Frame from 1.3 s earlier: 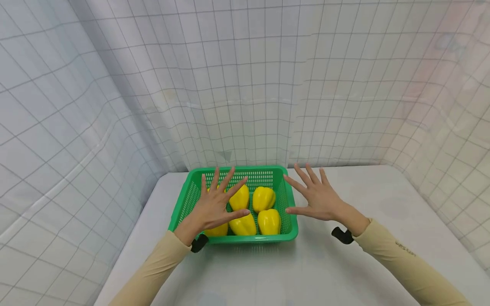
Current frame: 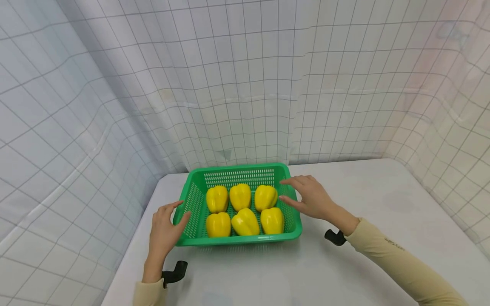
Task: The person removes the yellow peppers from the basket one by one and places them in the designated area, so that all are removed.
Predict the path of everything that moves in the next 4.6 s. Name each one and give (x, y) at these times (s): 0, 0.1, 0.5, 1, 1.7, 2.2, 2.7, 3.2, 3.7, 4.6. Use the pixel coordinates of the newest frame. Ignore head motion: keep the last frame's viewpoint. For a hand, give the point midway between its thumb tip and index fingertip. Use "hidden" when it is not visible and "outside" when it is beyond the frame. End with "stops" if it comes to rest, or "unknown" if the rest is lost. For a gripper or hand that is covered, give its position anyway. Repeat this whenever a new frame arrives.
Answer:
right hand: (273, 192) (272, 193) (267, 196) (258, 201) (258, 209) stops

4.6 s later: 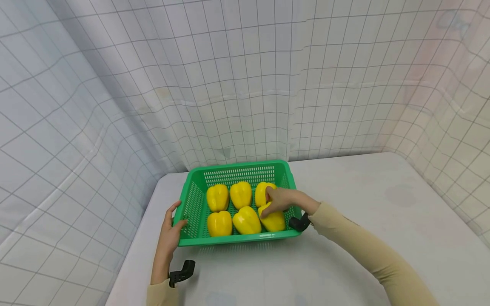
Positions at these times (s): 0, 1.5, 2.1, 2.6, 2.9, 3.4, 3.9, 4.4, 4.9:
yellow bell pepper: (272, 218) (270, 209) (271, 207) (271, 204) (272, 201) (279, 188) (295, 177) (305, 174) (311, 175)
right hand: (256, 209) (254, 201) (257, 200) (258, 196) (260, 190) (272, 178) (288, 168) (299, 164) (304, 166)

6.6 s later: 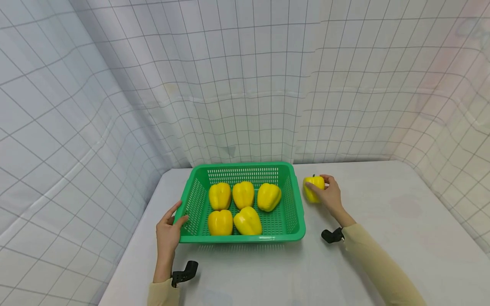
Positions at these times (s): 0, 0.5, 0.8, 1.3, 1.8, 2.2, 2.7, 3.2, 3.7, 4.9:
right hand: (307, 179) (306, 180) (307, 180) (308, 180) (308, 179) (309, 178) (310, 178) (314, 173) (307, 169) (271, 176)

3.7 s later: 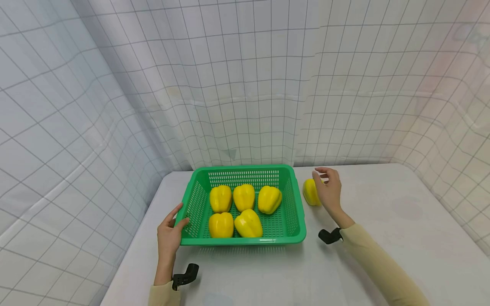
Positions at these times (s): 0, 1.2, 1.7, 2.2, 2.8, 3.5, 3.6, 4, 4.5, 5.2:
right hand: (307, 171) (272, 178) (264, 180) (262, 182) (259, 187) (255, 190) (255, 190) (253, 192) stops

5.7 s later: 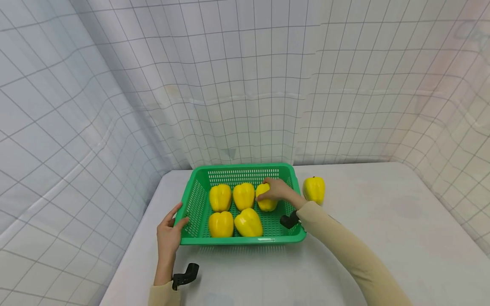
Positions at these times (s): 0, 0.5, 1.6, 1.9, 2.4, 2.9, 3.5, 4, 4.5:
yellow bell pepper: (266, 197) (265, 193) (267, 187) (269, 187) (273, 185) (279, 180) (295, 174) (316, 170) (333, 170)
right hand: (252, 191) (251, 188) (255, 180) (257, 180) (264, 178) (269, 173) (285, 165) (310, 163) (326, 164)

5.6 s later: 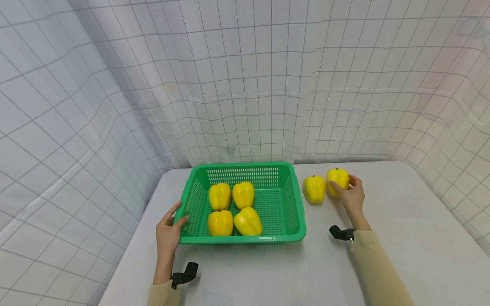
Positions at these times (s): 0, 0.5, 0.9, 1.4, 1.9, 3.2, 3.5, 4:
right hand: (334, 177) (333, 180) (333, 180) (332, 181) (333, 181) (326, 170) (312, 171) (286, 176)

